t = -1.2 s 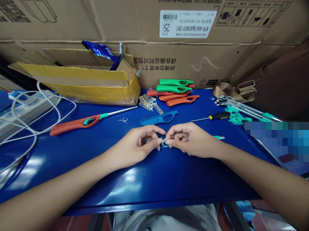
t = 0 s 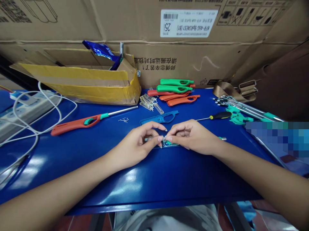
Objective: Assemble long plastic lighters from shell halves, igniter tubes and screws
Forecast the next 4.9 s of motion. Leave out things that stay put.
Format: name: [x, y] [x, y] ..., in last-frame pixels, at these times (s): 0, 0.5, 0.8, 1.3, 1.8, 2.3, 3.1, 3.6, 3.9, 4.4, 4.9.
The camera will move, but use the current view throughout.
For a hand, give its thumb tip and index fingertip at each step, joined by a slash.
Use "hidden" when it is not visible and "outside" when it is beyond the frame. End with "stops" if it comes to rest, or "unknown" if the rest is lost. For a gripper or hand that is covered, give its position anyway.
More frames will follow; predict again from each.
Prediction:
blue lighter body with igniter tube and teal trigger: [167, 143] [167, 143] [167, 143] [167, 143] [166, 142] [165, 141] [166, 140] [167, 137] [167, 135] stops
left hand: [165, 137]/[166, 131] [165, 135]/[165, 128] [165, 136]/[164, 129] [165, 135]/[165, 129] [164, 136]/[165, 130] [164, 139]/[162, 138] [160, 143]/[161, 140] [158, 141]/[161, 139] [159, 141]/[164, 135] [160, 137]/[160, 131] [157, 135]/[159, 131]
right hand: [164, 142]/[164, 142] [165, 139]/[166, 139] [165, 137]/[165, 138] [164, 137]/[164, 138] [165, 138]/[165, 140] [170, 138]/[165, 133] [173, 144]/[166, 136] [175, 141]/[168, 133] [177, 138]/[170, 130] stops

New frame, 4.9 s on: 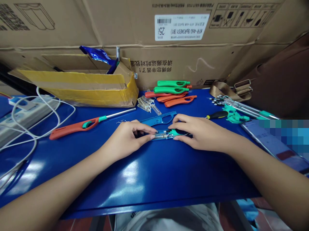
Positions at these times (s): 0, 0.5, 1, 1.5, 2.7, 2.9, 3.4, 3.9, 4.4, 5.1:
left hand: [155, 136]/[157, 133] [156, 138]/[161, 131] [157, 144]/[171, 137] [160, 145]/[166, 143] [159, 145]/[165, 146] stops
right hand: [175, 138]/[168, 130] [180, 135]/[169, 128] [176, 135]/[168, 134] [172, 141]/[165, 140] [173, 140]/[165, 138] stops

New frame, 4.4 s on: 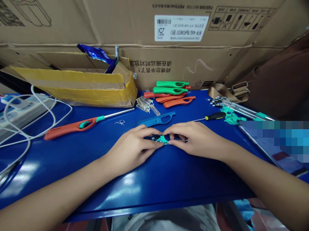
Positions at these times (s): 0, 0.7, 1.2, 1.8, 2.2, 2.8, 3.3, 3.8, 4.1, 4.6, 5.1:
blue lighter body with igniter tube and teal trigger: [163, 140] [163, 140] [164, 140] [163, 140] [157, 141] [157, 140] [159, 140] [164, 138] stops
left hand: [159, 146]/[165, 147] [159, 146]/[165, 147] [159, 146]/[164, 146] [151, 142]/[154, 143] [149, 144]/[148, 143] [151, 145]/[152, 143] [152, 144]/[155, 143] [157, 144]/[158, 140] stops
right hand: [171, 139]/[163, 137] [171, 140]/[164, 138] [171, 140]/[163, 137] [204, 103]/[202, 104] [171, 157]/[155, 142] [172, 169]/[155, 140] [173, 169]/[155, 140] [179, 120]/[171, 120] [174, 146]/[162, 137] [178, 163]/[161, 140] [179, 158]/[162, 142]

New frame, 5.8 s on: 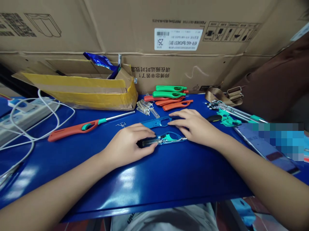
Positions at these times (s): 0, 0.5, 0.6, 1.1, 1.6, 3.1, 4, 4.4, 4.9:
blue plastic shell half: [155, 123] [161, 119] [162, 121] [163, 128] [160, 129] [161, 137] stops
left hand: [156, 143]/[158, 138] [151, 132]/[156, 125] [151, 131]/[157, 121] [153, 135]/[155, 125] [152, 136]/[151, 127] [152, 145]/[153, 137] [153, 146]/[153, 137] [151, 145]/[152, 137] [150, 143]/[152, 135]
right hand: [178, 126]/[169, 126] [178, 122]/[178, 121] [179, 118]/[180, 118] [175, 121]/[171, 118] [174, 138]/[166, 119] [172, 143]/[168, 132] stops

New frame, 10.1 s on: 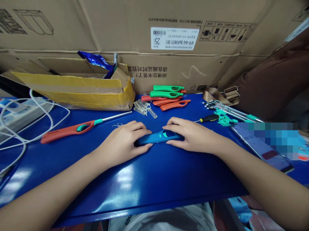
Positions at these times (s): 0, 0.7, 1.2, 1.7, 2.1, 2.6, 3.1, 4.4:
blue plastic shell half: [158, 137] [158, 137] [161, 133] [159, 131] [166, 125] stops
left hand: [151, 144]/[153, 135] [148, 146]/[151, 139] [150, 146]/[151, 136] [150, 145]/[153, 125] [149, 145]/[155, 125] [152, 145]/[164, 141] [152, 145]/[164, 142] [152, 146]/[163, 146]
right hand: [169, 142]/[162, 133] [168, 142]/[162, 133] [170, 134]/[166, 129] [171, 128]/[173, 128] [177, 123]/[176, 122] [173, 137]/[171, 139] [170, 138]/[169, 141] [168, 140]/[171, 144]

